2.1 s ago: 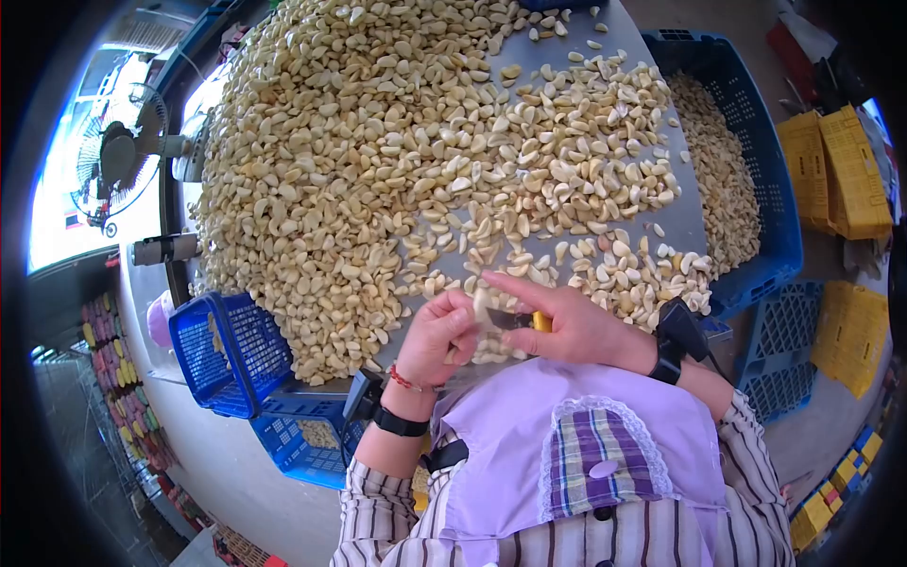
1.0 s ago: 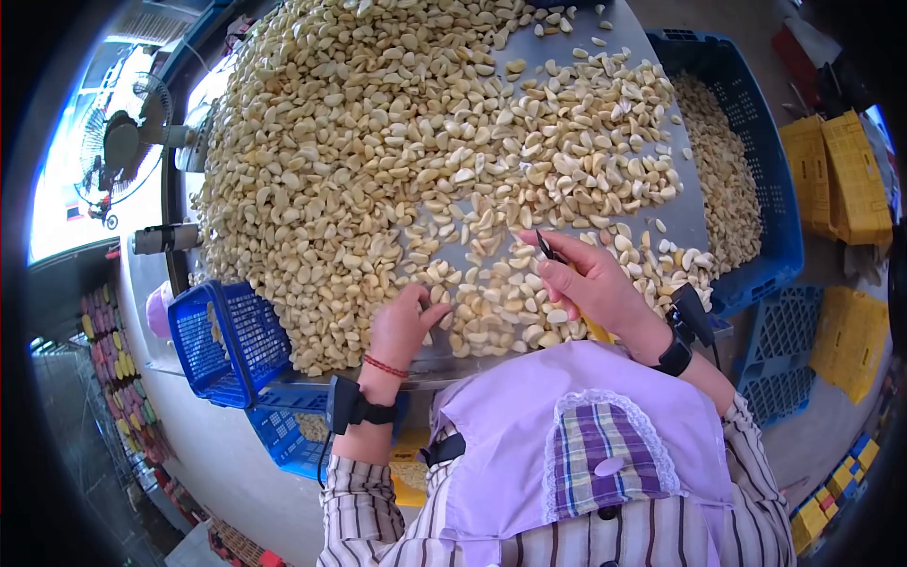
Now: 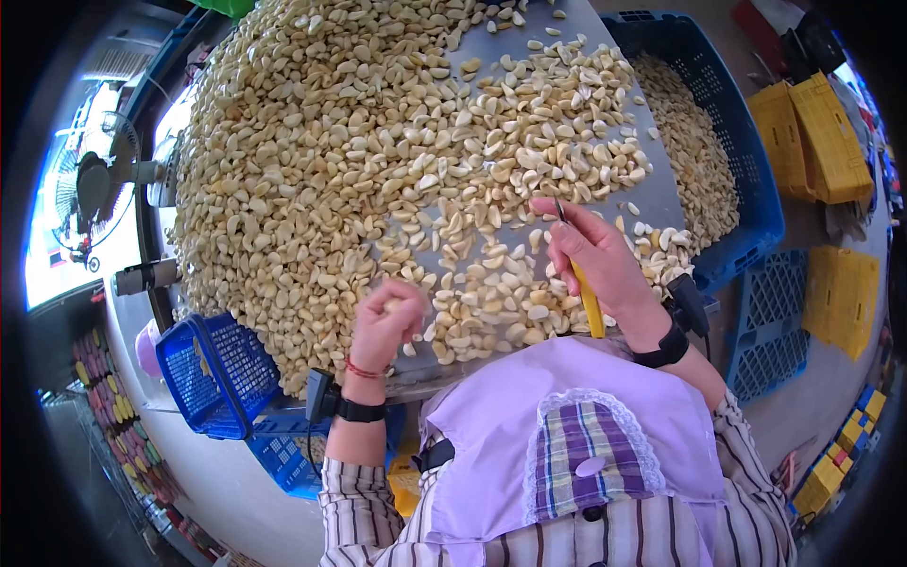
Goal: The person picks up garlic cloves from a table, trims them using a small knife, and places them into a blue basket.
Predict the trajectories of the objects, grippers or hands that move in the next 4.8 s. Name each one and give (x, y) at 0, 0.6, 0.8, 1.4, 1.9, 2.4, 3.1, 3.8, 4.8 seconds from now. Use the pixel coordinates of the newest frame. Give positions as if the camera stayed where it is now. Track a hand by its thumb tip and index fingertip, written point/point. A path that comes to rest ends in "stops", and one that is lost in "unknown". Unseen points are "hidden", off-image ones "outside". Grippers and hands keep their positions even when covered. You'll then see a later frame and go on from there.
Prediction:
small yellow-handled knife: (582, 278) (545, 291) (533, 307) (547, 286) (592, 273) (602, 266) (591, 266) (607, 253) (569, 264)
garlic clove: (393, 305) (469, 293) (479, 294) (479, 298) hidden hidden hidden hidden hidden
left hand: (407, 302)/(411, 293) (461, 290)/(470, 280) (468, 291)/(476, 287) (456, 301)/(463, 290) (504, 282)/(511, 273) (513, 285)/(512, 273) (501, 281)/(506, 270) (521, 254)/(519, 252) (236, 304)/(229, 295)
right hand: (556, 228)/(536, 210) (510, 312)/(492, 250) (502, 334)/(478, 259) (516, 309)/(486, 257) (565, 227)/(545, 197) (581, 214)/(560, 190) (567, 213)/(547, 191) (590, 200)/(570, 178) (537, 263)/(524, 217)

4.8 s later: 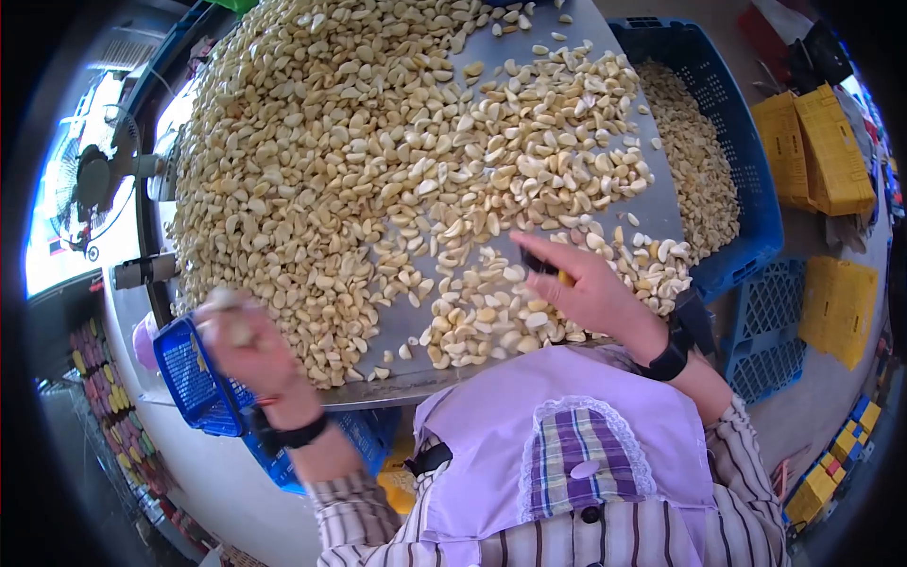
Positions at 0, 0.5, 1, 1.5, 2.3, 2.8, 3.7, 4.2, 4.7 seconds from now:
small yellow-handled knife: (565, 278) (620, 289) (716, 243) (653, 252) (608, 229) (675, 134) (442, 60) (454, 208) (579, 217)
left hand: (233, 307)/(226, 299) (290, 301)/(272, 284) (461, 303)/(458, 296) (485, 284)/(485, 273) (509, 253)/(520, 235) (456, 149)/(451, 108) (383, 103)/(368, 81) (398, 259)/(380, 201) (355, 233)/(348, 219)
right hand: (534, 276)/(522, 228) (585, 301)/(568, 285) (692, 218)/(704, 196) (622, 234)/(626, 212) (570, 222)/(567, 184) (651, 120)/(661, 96) (426, 66)/(428, 54) (434, 219)/(419, 188) (546, 159)/(521, 152)

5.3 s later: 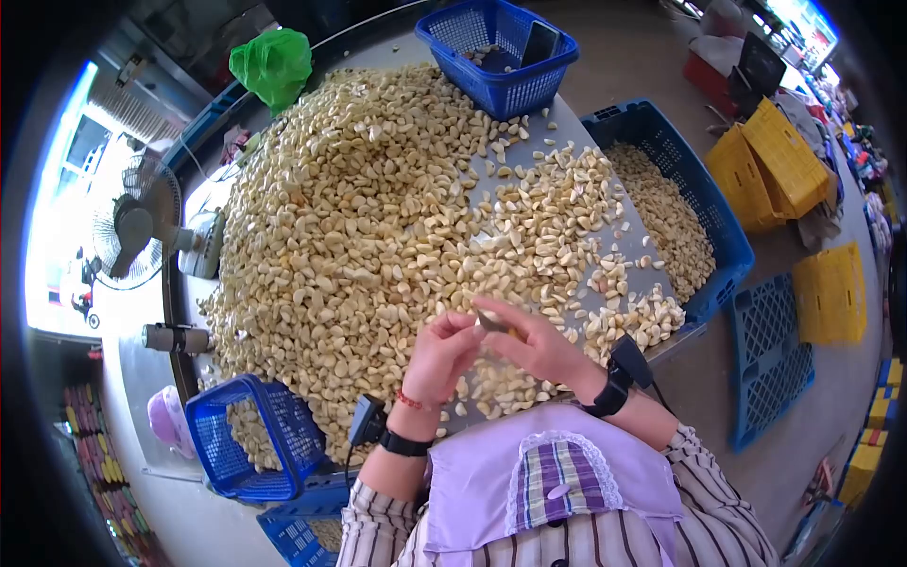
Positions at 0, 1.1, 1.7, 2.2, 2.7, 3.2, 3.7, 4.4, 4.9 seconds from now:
small yellow-handled knife: (513, 333) (585, 336) (626, 280) (612, 282) (618, 279) (589, 271) (604, 289) (596, 281) (598, 279)
garlic clove: (478, 322) (542, 312) (526, 242) hidden hidden hidden hidden hidden hidden
garlic clove: hidden hidden hidden hidden (514, 236) (549, 265) hidden hidden hidden
garlic clove: hidden hidden hidden hidden hidden hidden (492, 240) (561, 267) (569, 265)
left hand: (477, 328)/(475, 325) (536, 315)/(529, 315) (506, 235)/(516, 227) (538, 249)/(532, 248) (532, 249)/(524, 245) (544, 266)/(545, 265) (497, 243)/(485, 239) (553, 271)/(555, 275) (560, 270)/(561, 271)
right hand: (491, 338)/(481, 298) (562, 328)/(541, 288) (619, 237)/(595, 229) (592, 256)/(578, 238) (608, 237)/(588, 233) (577, 270)/(559, 250) (589, 252)/(571, 242) (578, 286)/(565, 247) (584, 286)/(568, 248)

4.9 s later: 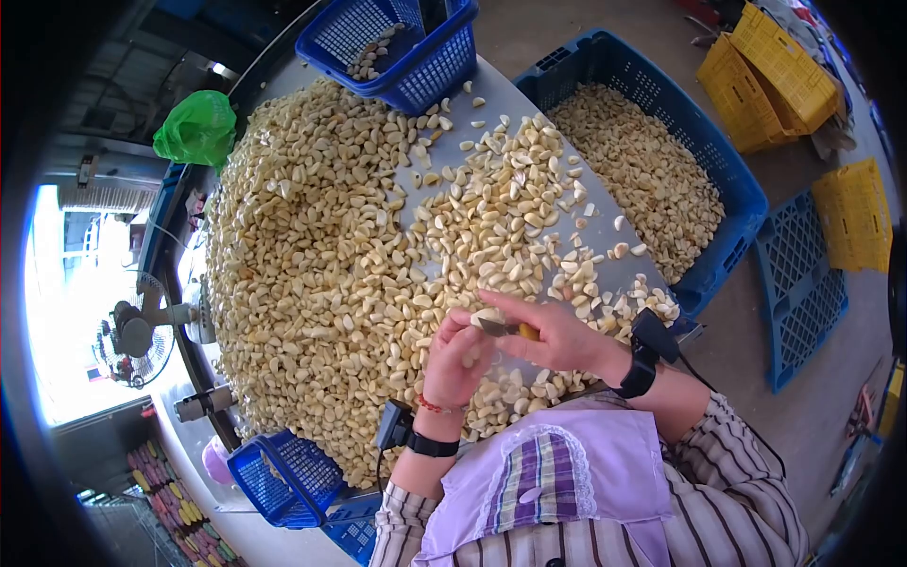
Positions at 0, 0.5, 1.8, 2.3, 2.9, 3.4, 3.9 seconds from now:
small yellow-handled knife: (524, 330) (520, 336) (544, 327) (549, 331) (523, 333) (540, 326) (507, 339)
garlic clove: (486, 318) (486, 318) (413, 325) hidden hidden hidden hidden
garlic clove: hidden hidden hidden (416, 276) (477, 328) hidden hidden
left hand: (475, 329)/(477, 327) (476, 336)/(466, 332) (397, 305)/(406, 300) (422, 287)/(410, 278) (469, 336)/(468, 331) (409, 262)/(408, 256) (467, 333)/(461, 327)
right hand: (502, 347)/(485, 294) (499, 353)/(483, 303) (516, 296)/(499, 275) (514, 298)/(499, 276) (491, 344)/(476, 296) (507, 300)/(493, 274) (485, 354)/(467, 308)

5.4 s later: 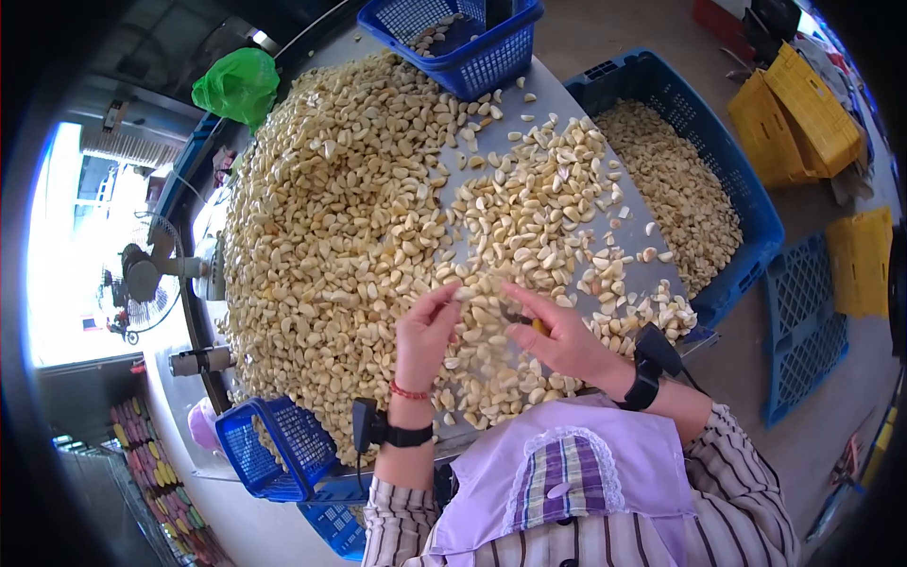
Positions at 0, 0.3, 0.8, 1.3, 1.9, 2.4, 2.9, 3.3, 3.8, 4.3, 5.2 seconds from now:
small yellow-handled knife: (539, 326) (534, 348) (569, 357) (546, 368) (624, 291) (634, 263) (614, 257) (571, 234) (581, 248) (593, 241) (599, 280)
garlic clove: (465, 293) (497, 322) (481, 329) (509, 355) hidden hidden hidden hidden hidden hidden hidden
garlic clove: hidden hidden hidden hidden hidden hidden (469, 163) (535, 215) (505, 200) hidden hidden
garlic clove: hidden hidden hidden hidden hidden hidden hidden hidden hidden (471, 129) (465, 225)
left hand: (454, 305)/(454, 286) (489, 337)/(481, 319) (472, 336)/(468, 327) (509, 363)/(492, 359) (418, 236)/(427, 224) (571, 281)/(605, 271) (473, 160)/(461, 163) (529, 221)/(515, 219) (494, 198)/(489, 203) (471, 131)/(467, 134) (444, 210)/(465, 206)
right hand: (515, 335)/(509, 286) (513, 363)/(501, 304) (543, 321)/(523, 285) (526, 382)/(500, 340) (627, 247)/(599, 236) (653, 212)/(620, 203) (622, 212)/(592, 207) (555, 230)/(551, 199) (565, 213)/(551, 197) (583, 205)/(567, 196) (583, 234)/(559, 221)

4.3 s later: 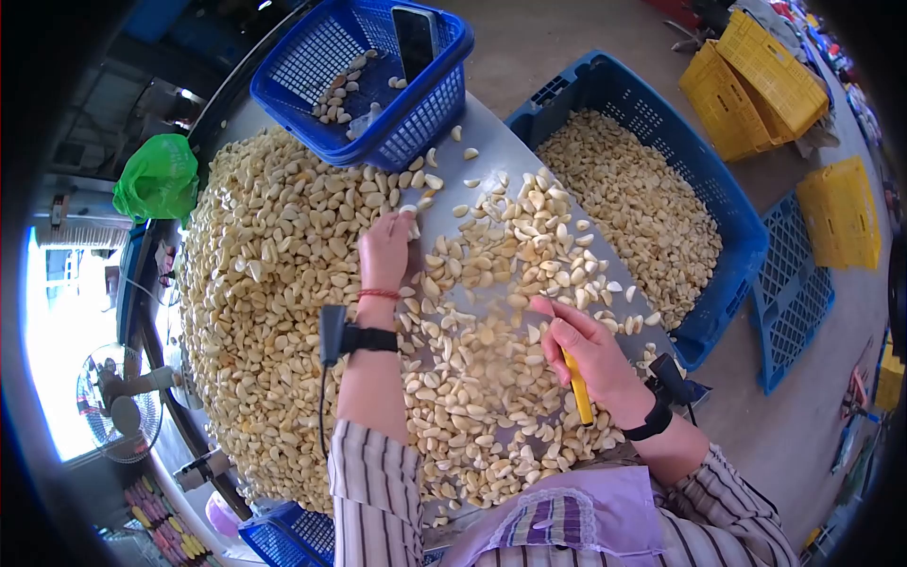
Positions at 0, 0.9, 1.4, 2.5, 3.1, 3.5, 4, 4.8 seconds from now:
small yellow-handled knife: (571, 364) (581, 415) (579, 415) (568, 456) (577, 396) (581, 388) (586, 396) (570, 509)
garlic clove: (407, 213) (424, 395) hidden hidden hidden hidden hidden hidden
garlic clove: hidden hidden (444, 339) (519, 432) hidden hidden hidden hidden
garlic clove: hidden hidden hidden hidden hidden hidden (442, 331) (517, 485)
left hand: (407, 217)/(403, 219) (396, 389)/(419, 369) (464, 339)/(457, 330) (514, 446)/(498, 441) (444, 265)/(426, 263) (399, 241)/(405, 237) (448, 335)/(432, 331) (506, 497)/(495, 491)
right hand: (556, 326)/(535, 305) (560, 376)/(530, 352) (556, 382)/(542, 343) (532, 457)/(504, 415) (559, 360)/(536, 336) (567, 348)/(543, 326) (570, 358)/(550, 328) (537, 499)/(505, 462)

